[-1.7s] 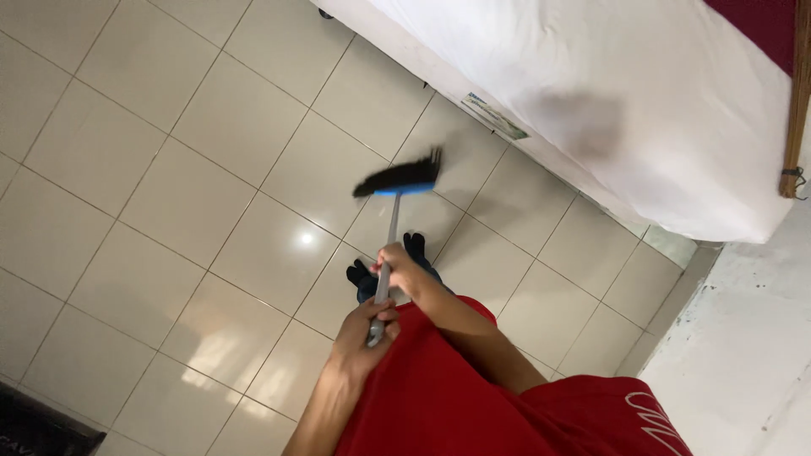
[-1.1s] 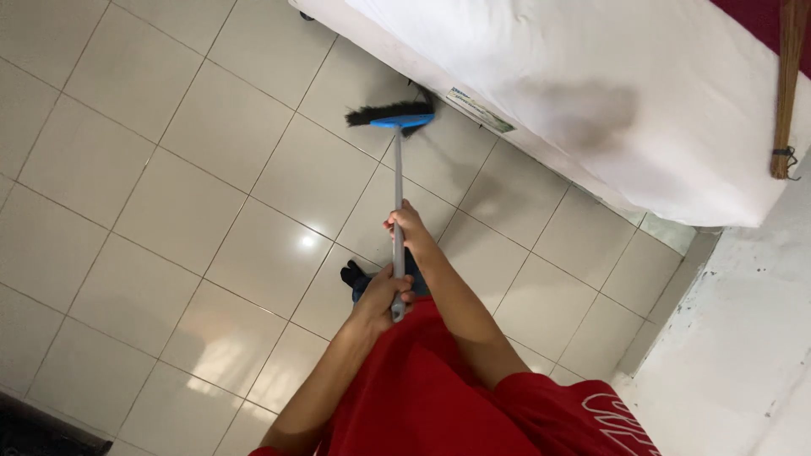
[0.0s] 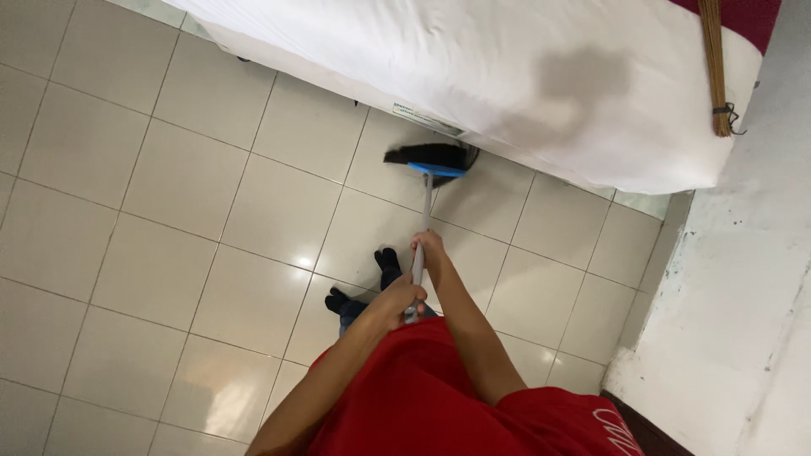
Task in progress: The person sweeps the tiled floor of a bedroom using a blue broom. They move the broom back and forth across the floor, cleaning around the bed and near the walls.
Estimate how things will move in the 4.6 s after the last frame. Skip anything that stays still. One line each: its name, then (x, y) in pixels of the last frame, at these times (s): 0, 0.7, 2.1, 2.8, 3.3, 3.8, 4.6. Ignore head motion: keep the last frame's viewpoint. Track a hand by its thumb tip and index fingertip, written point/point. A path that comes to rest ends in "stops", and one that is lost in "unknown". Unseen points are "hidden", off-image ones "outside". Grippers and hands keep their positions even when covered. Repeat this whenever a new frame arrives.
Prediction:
blue broom with black bristles and grey handle: (432, 171) (338, 158) (348, 405) (485, 264) (455, 362) outside (493, 372)
left hand: (425, 298)/(411, 280) (384, 347)/(378, 320) outside (504, 411)/(504, 381) outside outside outside
right hand: (411, 240)/(410, 241) (359, 266)/(360, 252) (359, 413)/(367, 418) (470, 300)/(468, 297) (454, 379)/(459, 379) outside (489, 381)/(490, 379)

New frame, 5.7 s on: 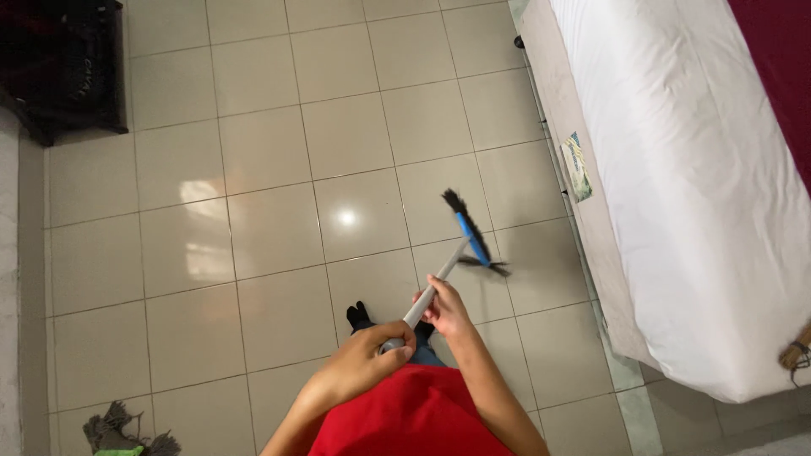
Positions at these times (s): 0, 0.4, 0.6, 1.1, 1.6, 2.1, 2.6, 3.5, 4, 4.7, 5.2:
blue broom with black bristles and grey handle: (470, 238) (475, 261) (410, 283) (299, 274) (360, 221) (238, 301) (289, 263) (246, 358) (39, 353) (84, 380) outside
left hand: (403, 352)/(408, 358) (418, 364)/(421, 365) (341, 373)/(348, 371) (196, 428)/(213, 423) (305, 353)/(310, 350) (155, 432)/(173, 433) outside outside outside outside outside
right hand: (429, 276)/(429, 288) (433, 309)/(446, 306) (373, 323)/(388, 321) (279, 324)/(292, 319) (320, 307)/(344, 303) (201, 381)/(217, 380) (307, 319)/(307, 318) (237, 411)/(260, 401) (85, 422)/(100, 415) (111, 444)/(125, 444) (55, 450)/(67, 433)

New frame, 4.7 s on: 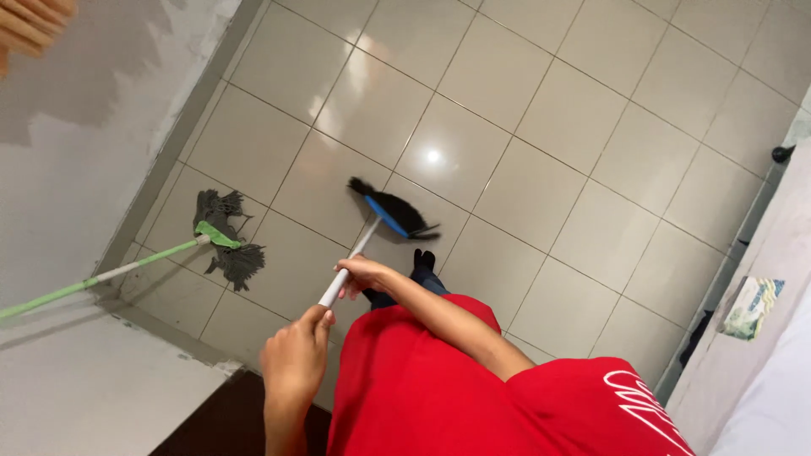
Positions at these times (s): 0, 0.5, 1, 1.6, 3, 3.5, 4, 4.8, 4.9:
blue broom with black bristles and grey handle: (383, 215) (346, 171) (313, 258) (255, 211) (418, 91) outside outside outside outside
left hand: (330, 316)/(333, 322) (318, 355)/(327, 350) (306, 363)/(310, 366) (290, 373)/(275, 351) (398, 162)/(395, 185) (368, 54)/(360, 97) (302, 16)/(303, 42) outside outside
right hand: (337, 269)/(345, 275) (329, 253)/(336, 244) (321, 301)/(327, 299) (307, 270)/(313, 265) (389, 160)/(383, 174) (335, 87)/(327, 95) (317, 59)/(314, 73) outside outside

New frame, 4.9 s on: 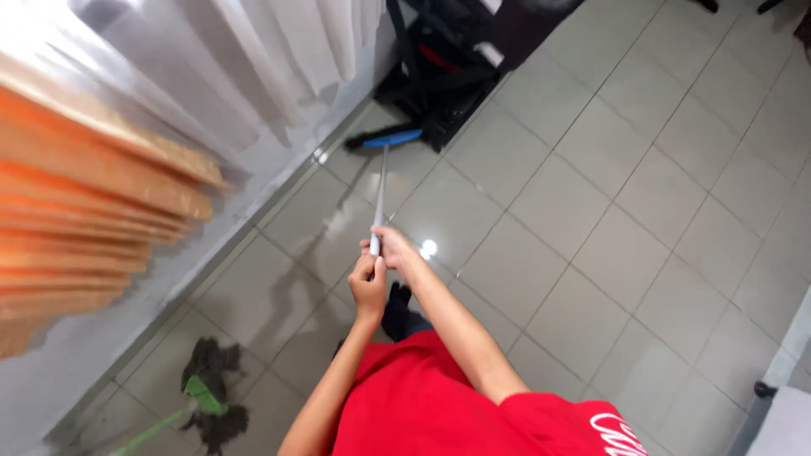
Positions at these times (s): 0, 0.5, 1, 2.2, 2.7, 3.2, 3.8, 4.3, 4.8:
blue broom with black bristles and grey handle: (389, 141) (391, 153) (443, 258) outside outside outside outside outside outside
left hand: (384, 269)/(380, 290) (384, 234)/(382, 256) (390, 241)/(384, 270) outside outside outside outside outside outside
right hand: (371, 234)/(364, 245) (372, 224)/(370, 230) (392, 243)/(387, 264) (522, 446)/outside outside outside outside outside outside

